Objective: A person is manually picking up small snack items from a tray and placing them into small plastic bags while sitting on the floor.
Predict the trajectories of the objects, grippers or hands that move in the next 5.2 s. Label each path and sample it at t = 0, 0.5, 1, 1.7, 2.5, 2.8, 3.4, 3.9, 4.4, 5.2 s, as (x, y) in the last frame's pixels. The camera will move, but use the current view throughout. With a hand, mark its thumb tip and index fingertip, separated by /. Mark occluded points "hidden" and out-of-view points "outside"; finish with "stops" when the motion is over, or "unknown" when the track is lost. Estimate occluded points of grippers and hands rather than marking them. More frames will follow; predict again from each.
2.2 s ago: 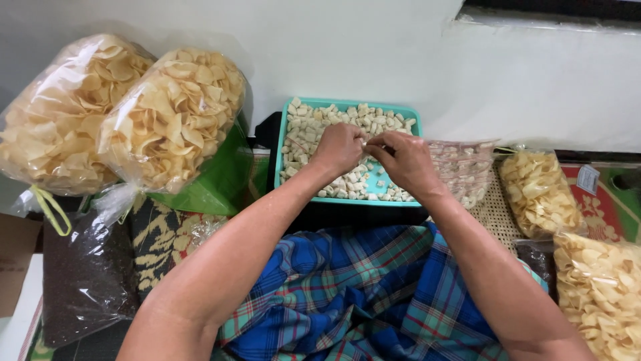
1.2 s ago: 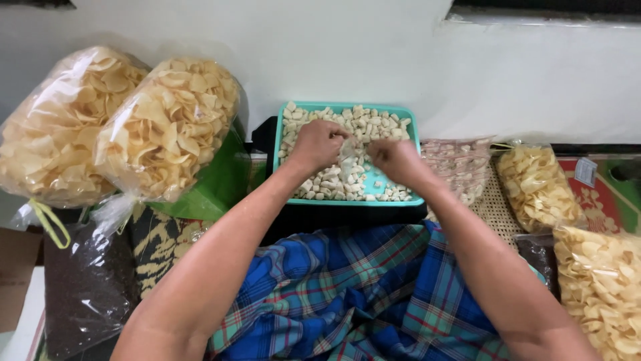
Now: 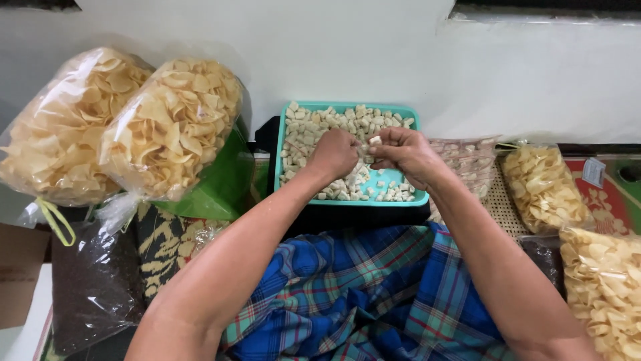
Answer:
small clear plastic zip bag: (361, 162) (362, 165) (361, 164) (353, 169) (369, 144) (374, 140) (375, 141) (370, 138) (375, 138) (363, 156)
left hand: (353, 147)/(357, 155) (353, 146)/(352, 160) (356, 150)/(350, 165) (343, 151)/(355, 152) (373, 150)/(365, 142) (373, 134)/(372, 134) (373, 141)/(369, 134) (373, 144)/(365, 134) (371, 119)/(362, 110) (356, 141)/(357, 149)
right hand: (372, 149)/(374, 141) (372, 149)/(375, 142) (364, 147)/(369, 143) (381, 169)/(378, 151) (379, 131)/(380, 126) (385, 125)/(387, 120) (388, 121)/(388, 119) (387, 121)/(389, 118) (391, 118)/(391, 115) (372, 140)/(370, 135)

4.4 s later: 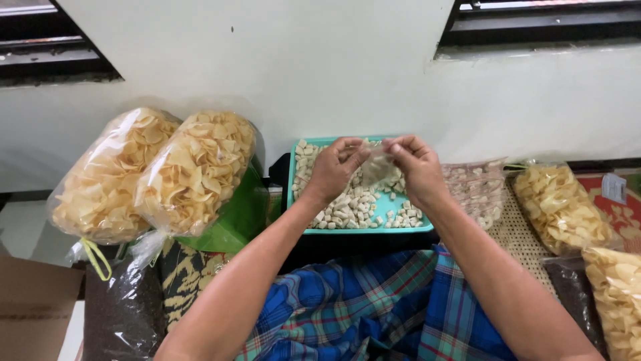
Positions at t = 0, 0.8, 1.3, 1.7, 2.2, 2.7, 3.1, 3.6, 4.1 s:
small clear plastic zip bag: (377, 164) (368, 181) (370, 186) (370, 183) (364, 185) (360, 170) (360, 167) (362, 171) (361, 176)
left hand: (370, 148)/(363, 139) (361, 167)/(363, 175) (365, 177)/(365, 185) (361, 174)/(362, 181) (355, 177)/(350, 189) (361, 169)/(359, 174) (364, 168)/(361, 175) (364, 171)/(362, 174) (362, 174)/(359, 178)
right hand: (390, 146)/(390, 142) (374, 166)/(372, 162) (372, 168)/(370, 163) (371, 168)/(370, 164) (367, 175)/(366, 170) (357, 178)/(358, 174) (362, 176)/(360, 174) (367, 173)/(363, 173) (359, 182)/(359, 179)

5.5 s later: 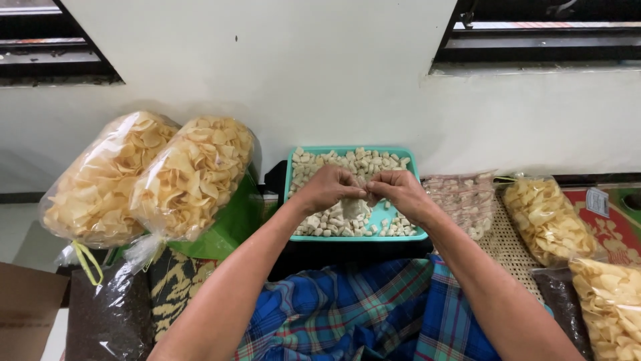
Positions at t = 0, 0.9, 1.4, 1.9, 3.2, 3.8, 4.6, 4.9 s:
left hand: (362, 194)/(359, 197) (362, 170)/(352, 173) (351, 178)/(353, 192) (343, 178)/(346, 186) (341, 187)/(343, 192) (344, 190)/(347, 198) stops
right hand: (369, 185)/(365, 188) (370, 184)/(369, 187) (368, 187)/(366, 187) (374, 219)/(371, 213) (371, 218)/(367, 211) (360, 196)/(359, 188) (363, 201)/(359, 190) (364, 208)/(353, 192)

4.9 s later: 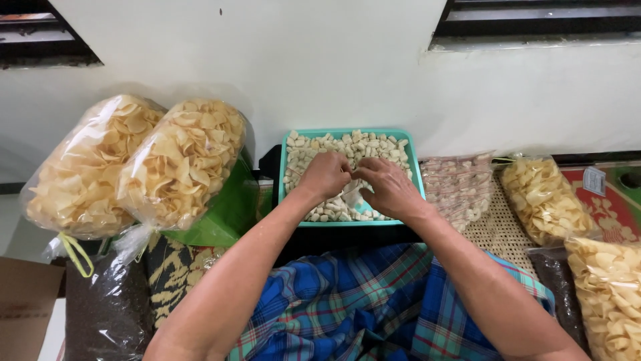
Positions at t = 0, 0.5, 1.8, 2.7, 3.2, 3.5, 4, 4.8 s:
small clear plastic zip bag: (352, 189) (360, 177) (359, 170) (354, 173) (363, 179) (469, 174) (491, 226) (464, 222)
left hand: (344, 175)/(349, 180) (368, 178)/(358, 168) (365, 159)/(360, 159) (355, 152)/(359, 158) (370, 158)/(369, 162) (358, 173)/(359, 148) (317, 200)/(320, 181) (330, 200)/(333, 179)
right hand: (362, 190)/(352, 174) (364, 181)/(368, 178) (372, 162)/(373, 159) (365, 162)/(365, 165) (380, 175)/(379, 172) (496, 171)/(493, 172) (503, 223)/(497, 230) (464, 225)/(472, 219)

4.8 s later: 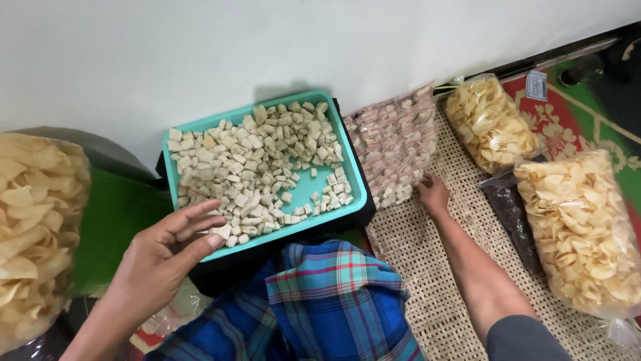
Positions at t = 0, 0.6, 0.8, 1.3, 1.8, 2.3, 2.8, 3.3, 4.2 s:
small clear plastic zip bag: hidden hidden hidden hidden hidden (187, 163) (209, 169) (215, 177) (213, 177)
left hand: (215, 243)/(220, 205) (168, 189)/(162, 167) (130, 170)/(135, 155) (166, 187)/(166, 168) (181, 188)/(193, 189) (178, 166)/(184, 163) (211, 184)/(218, 173) (225, 183)/(231, 183) (214, 182)/(223, 181)
right hand: (416, 184)/(424, 175) (430, 180)/(438, 175) (430, 158)/(430, 165) (246, 167)/(252, 153) (261, 195)/(262, 185) (241, 186)/(237, 176) (211, 191)/(214, 179) (206, 215)/(213, 189) (228, 185)/(216, 187)

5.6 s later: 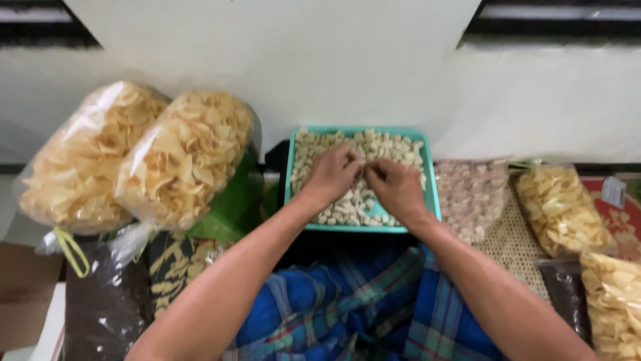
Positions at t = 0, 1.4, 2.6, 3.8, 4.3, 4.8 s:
small clear plastic zip bag: (362, 172) (362, 186) (354, 182) (361, 176) (362, 180) (354, 177)
left hand: (358, 160)/(356, 168) (352, 164)/(351, 179) (344, 161)/(340, 178) (354, 158)/(350, 177) (356, 160)/(356, 174) (345, 152)/(349, 157)
right hand: (370, 172)/(366, 171) (385, 167)/(382, 177) (385, 169)/(382, 159) (377, 190)/(362, 180) (376, 188)/(357, 181) (370, 222)/(378, 197)

